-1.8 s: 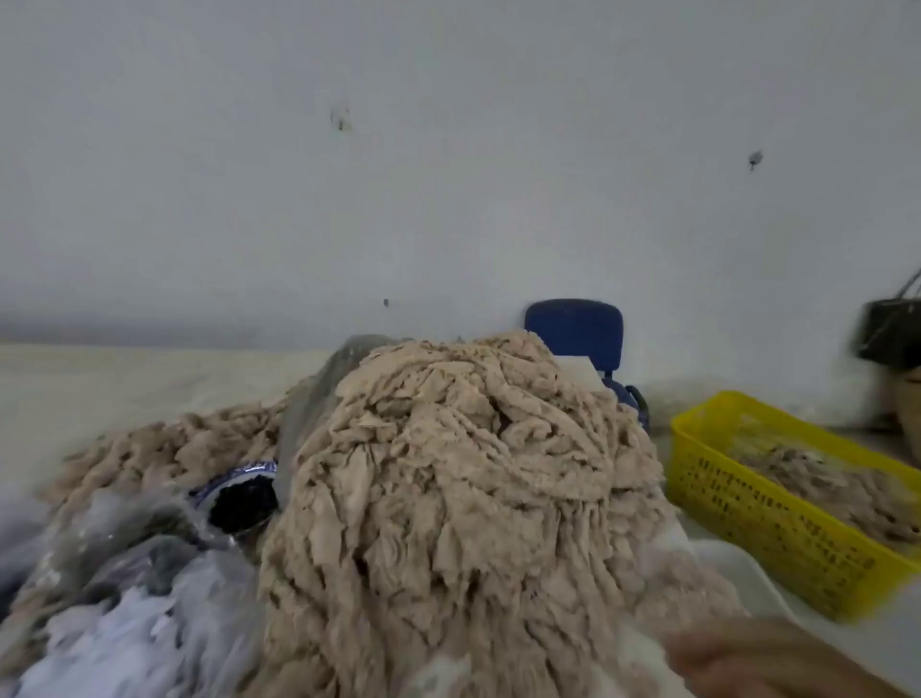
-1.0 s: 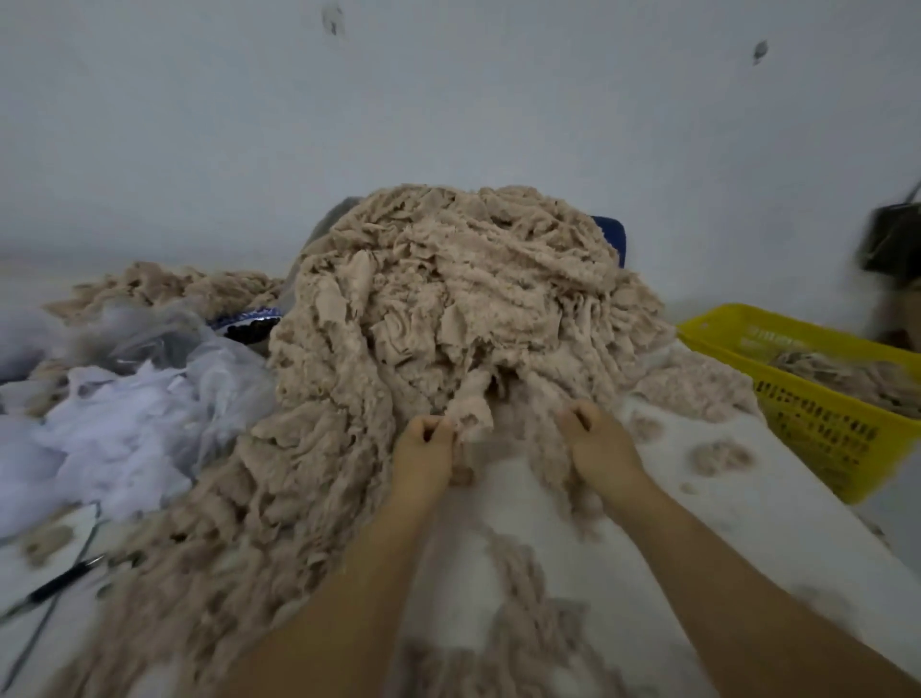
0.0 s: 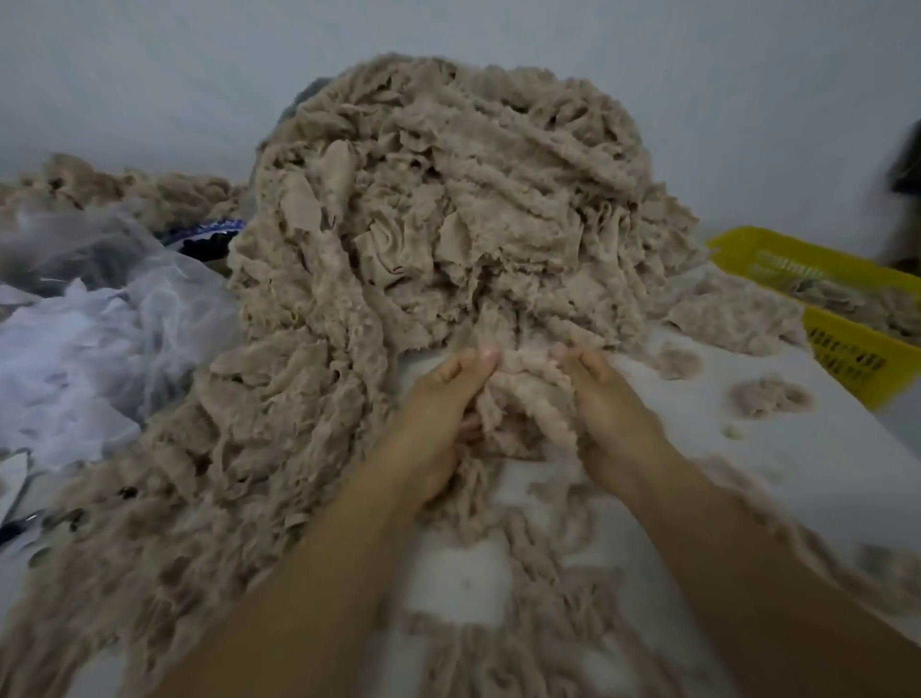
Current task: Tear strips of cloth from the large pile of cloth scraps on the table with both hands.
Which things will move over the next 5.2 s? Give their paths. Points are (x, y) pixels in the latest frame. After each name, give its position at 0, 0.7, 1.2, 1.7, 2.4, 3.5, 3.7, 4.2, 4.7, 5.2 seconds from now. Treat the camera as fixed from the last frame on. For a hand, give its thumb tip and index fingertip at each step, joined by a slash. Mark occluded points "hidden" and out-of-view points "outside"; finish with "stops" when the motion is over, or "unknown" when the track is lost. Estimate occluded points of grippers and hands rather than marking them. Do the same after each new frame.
beige fuzzy cloth piece: (525, 400) (542, 372) (499, 299) (478, 328) (508, 355) (456, 341) (411, 345) (456, 342) (515, 364) (483, 352)
left hand: (493, 345)/(492, 386) (543, 343)/(539, 388) (462, 280)/(486, 288) (424, 310)/(431, 313) (478, 327)/(503, 336) (429, 325)/(446, 312) (384, 317)/(400, 300) (418, 312)/(430, 297) (474, 318)/(503, 343) (463, 324)/(499, 331)
right hand: (549, 344)/(531, 355) (563, 324)/(543, 339) (558, 348)/(545, 368) (608, 315)/(579, 330) (582, 334)/(563, 369) (520, 359)/(541, 411) (593, 336)/(611, 381) (539, 365)/(558, 392) (591, 318)/(576, 370) (521, 363)/(513, 362)

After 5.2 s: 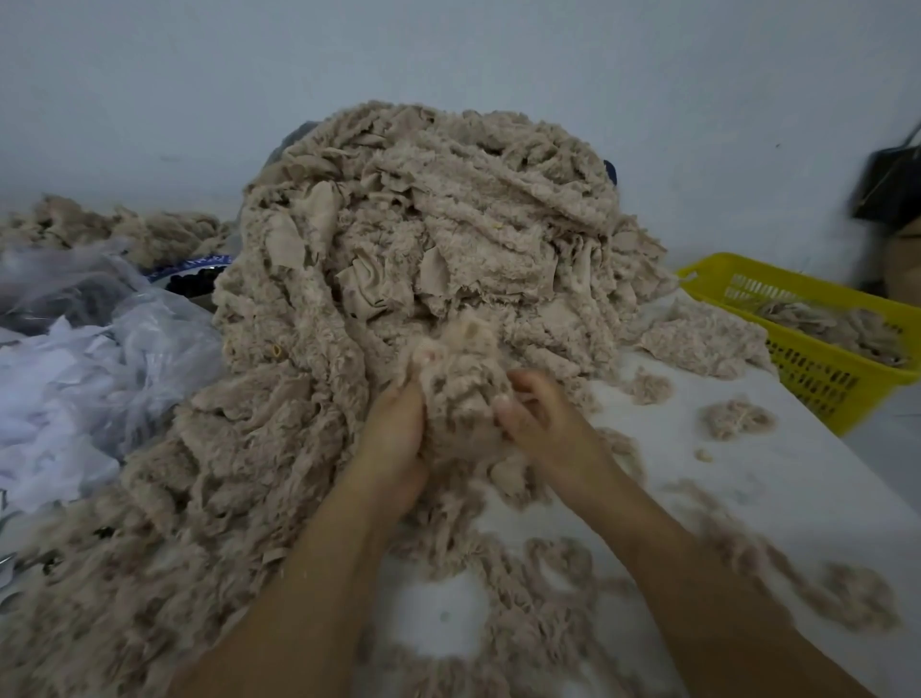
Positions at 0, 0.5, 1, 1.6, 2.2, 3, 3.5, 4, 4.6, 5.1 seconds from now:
beige fuzzy cloth piece: (458, 381) (415, 368) (428, 351) (830, 335) hidden hidden hidden hidden hidden hidden
beige fuzzy cloth piece: hidden hidden hidden hidden (492, 378) (480, 377) (500, 394) (481, 365) (525, 352) (445, 365)
left hand: (439, 355)/(473, 361) (384, 352)/(416, 346) (409, 347)/(435, 340) (524, 401)/(542, 437) (484, 370)/(474, 394) (470, 333)/(478, 333) (490, 365)/(510, 383) (450, 335)/(473, 338) (453, 336)/(484, 353) (433, 343)/(468, 335)
right hand: (491, 391)/(486, 391) (589, 356)/(599, 404) (523, 366)/(545, 433) (676, 330)/(626, 342) (537, 383)/(518, 414) (486, 420)/(524, 456) (514, 380)/(512, 394) (510, 385)/(509, 425) (557, 358)/(552, 404) (525, 383)/(544, 420)

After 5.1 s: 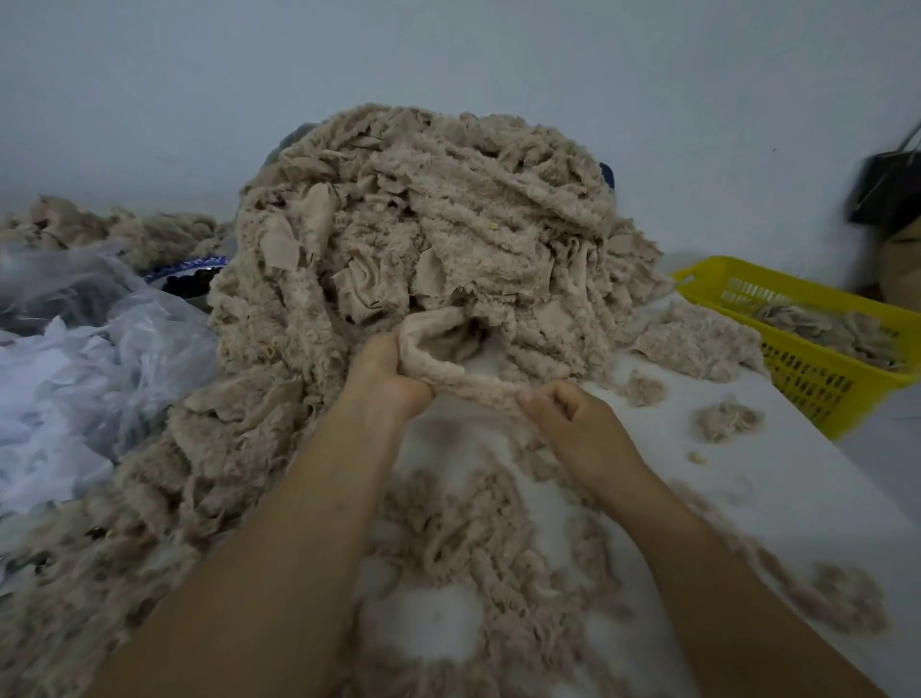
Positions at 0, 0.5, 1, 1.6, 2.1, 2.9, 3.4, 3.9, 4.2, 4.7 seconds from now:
beige fuzzy cloth piece: (439, 367) (442, 400) (452, 396) (420, 356) (506, 378) (453, 367) (508, 389) (511, 380) (491, 409) (541, 386)
left hand: (428, 345)/(462, 337) (395, 302)/(387, 339) (399, 330)/(429, 344) (390, 353)/(403, 334) (553, 442)/(533, 466) (411, 363)/(415, 345) (501, 349)/(519, 370) (412, 331)/(442, 337) (470, 349)/(488, 361) (427, 334)/(449, 342)
right hand: (519, 386)/(538, 422) (601, 349)/(585, 405) (551, 373)/(536, 368) (590, 351)/(606, 400) (548, 372)/(538, 373) (511, 390)/(527, 430) (532, 368)/(518, 363) (537, 374)/(530, 390) (505, 397)/(505, 421) (603, 348)/(606, 349)

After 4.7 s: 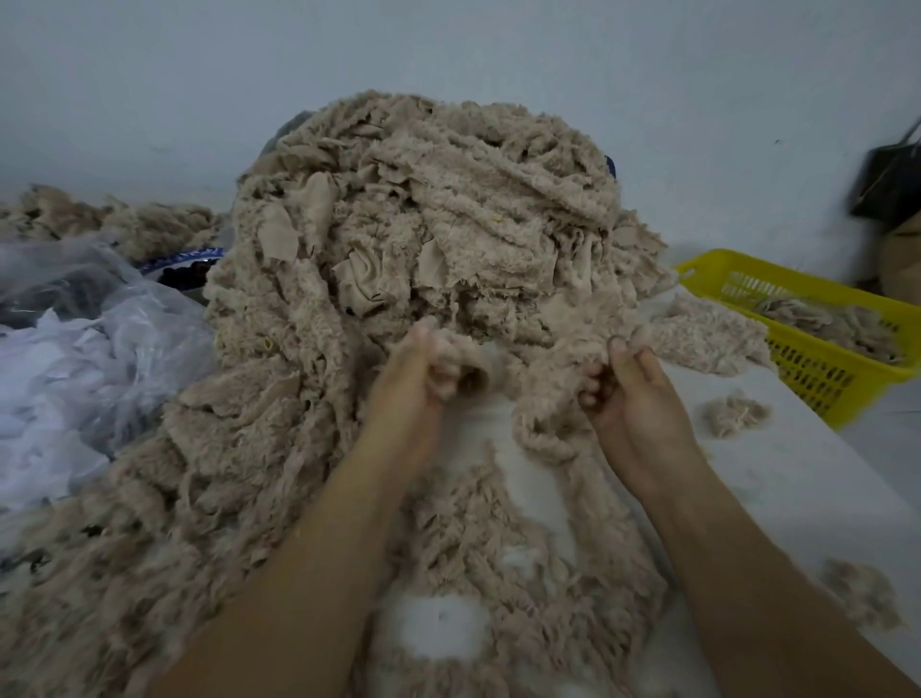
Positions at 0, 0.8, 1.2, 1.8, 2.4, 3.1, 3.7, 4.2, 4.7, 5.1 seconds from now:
beige fuzzy cloth piece: (547, 381) (509, 363) (573, 378) hidden hidden hidden hidden hidden hidden hidden
beige fuzzy cloth piece: hidden hidden hidden (523, 416) (536, 382) (492, 400) (482, 374) (416, 388) (461, 431) (452, 415)
left hand: (431, 327)/(452, 335) (468, 357)/(473, 351) (440, 351)/(459, 340) (525, 388)/(539, 402) (483, 370)/(450, 434) (476, 352)/(485, 319) (360, 324)/(367, 306) (392, 330)/(415, 302) (444, 362)/(453, 376) (432, 346)/(438, 354)
right hand: (612, 342)/(614, 343) (602, 340)/(616, 319) (598, 339)/(578, 345) (533, 365)/(509, 396) (579, 378)/(563, 354) (556, 347)/(520, 353) (652, 361)/(640, 347) (623, 355)/(648, 337) (508, 399)/(514, 409) (529, 372)/(505, 393)

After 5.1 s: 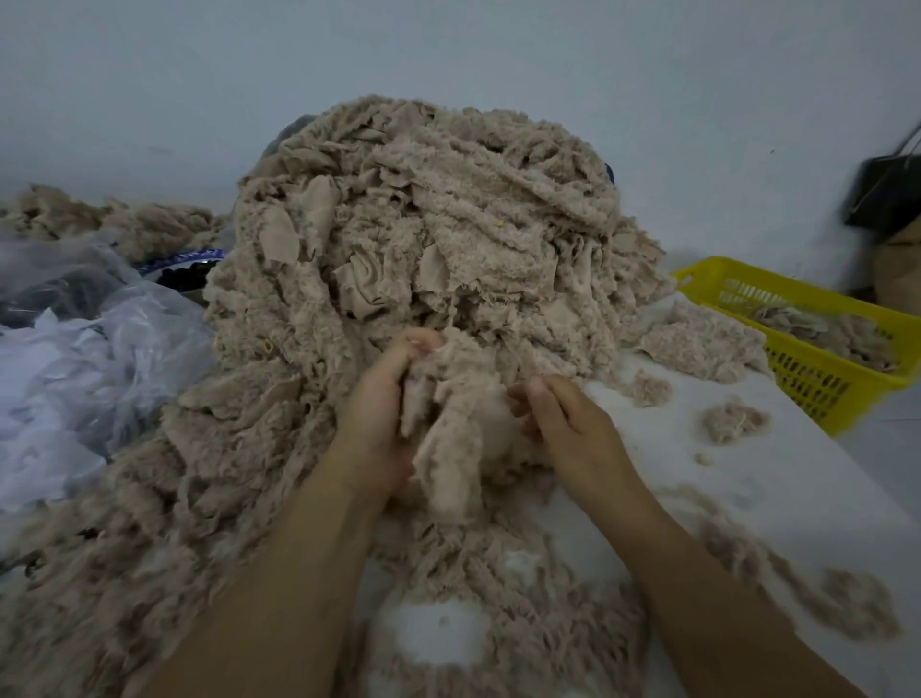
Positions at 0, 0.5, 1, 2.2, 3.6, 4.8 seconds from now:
beige fuzzy cloth piece: (453, 417) (461, 378) (512, 397) hidden hidden hidden
beige fuzzy cloth piece: hidden hidden hidden (433, 393) (493, 404) (498, 421)
left hand: (434, 349)/(440, 357) (411, 335)/(428, 314) (454, 335)/(496, 322) (409, 353)/(426, 357) (498, 379)/(507, 412) (471, 344)/(505, 383)
right hand: (530, 375)/(506, 396) (549, 361)/(530, 412) (505, 392)/(499, 380) (462, 426)/(473, 448) (535, 369)/(503, 399) (516, 396)/(530, 418)

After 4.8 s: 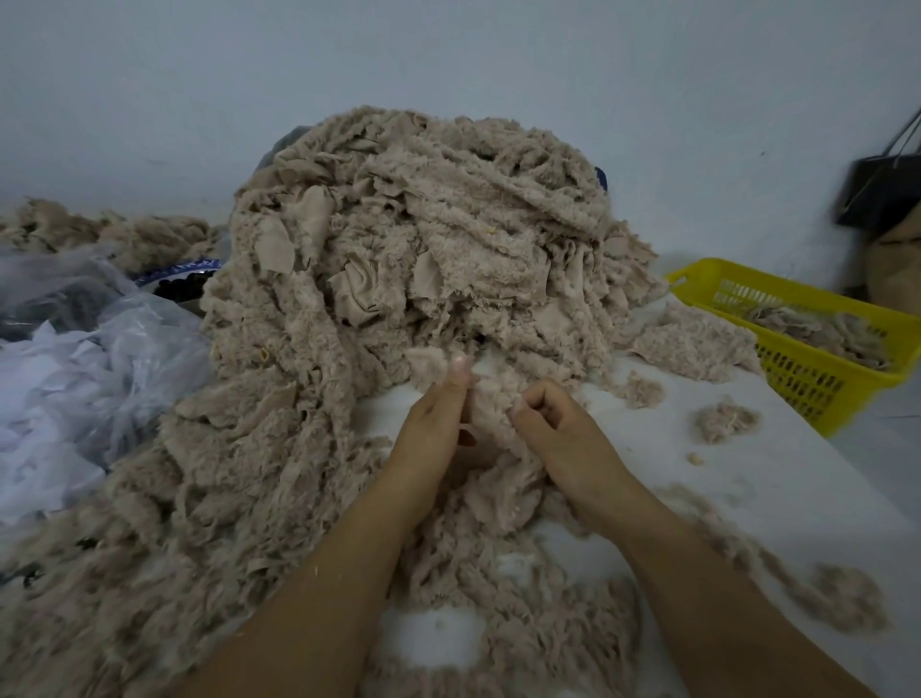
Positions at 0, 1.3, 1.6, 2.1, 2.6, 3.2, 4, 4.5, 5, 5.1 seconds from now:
beige fuzzy cloth piece: (492, 425) (495, 404) (547, 434) (522, 415) (525, 390) (831, 395) hidden hidden hidden hidden
beige fuzzy cloth strip: hidden hidden hidden hidden hidden hidden (456, 400) (520, 453) (458, 423) (456, 437)
left hand: (464, 350)/(499, 387) (434, 350)/(458, 348) (533, 416)/(532, 429) (466, 366)/(456, 392) (503, 384)/(532, 388) (490, 407)/(512, 411) (452, 378)/(471, 364) (537, 425)/(556, 451) (467, 390)/(478, 408) (467, 377)/(484, 400)
right hand: (510, 400)/(524, 422) (574, 354)/(550, 363) (563, 352)/(542, 360) (581, 347)/(551, 356) (502, 390)/(493, 378) (550, 385)/(536, 398) (488, 418)/(470, 457) (536, 375)/(511, 393) (439, 465)/(478, 497) (453, 436)/(477, 489)

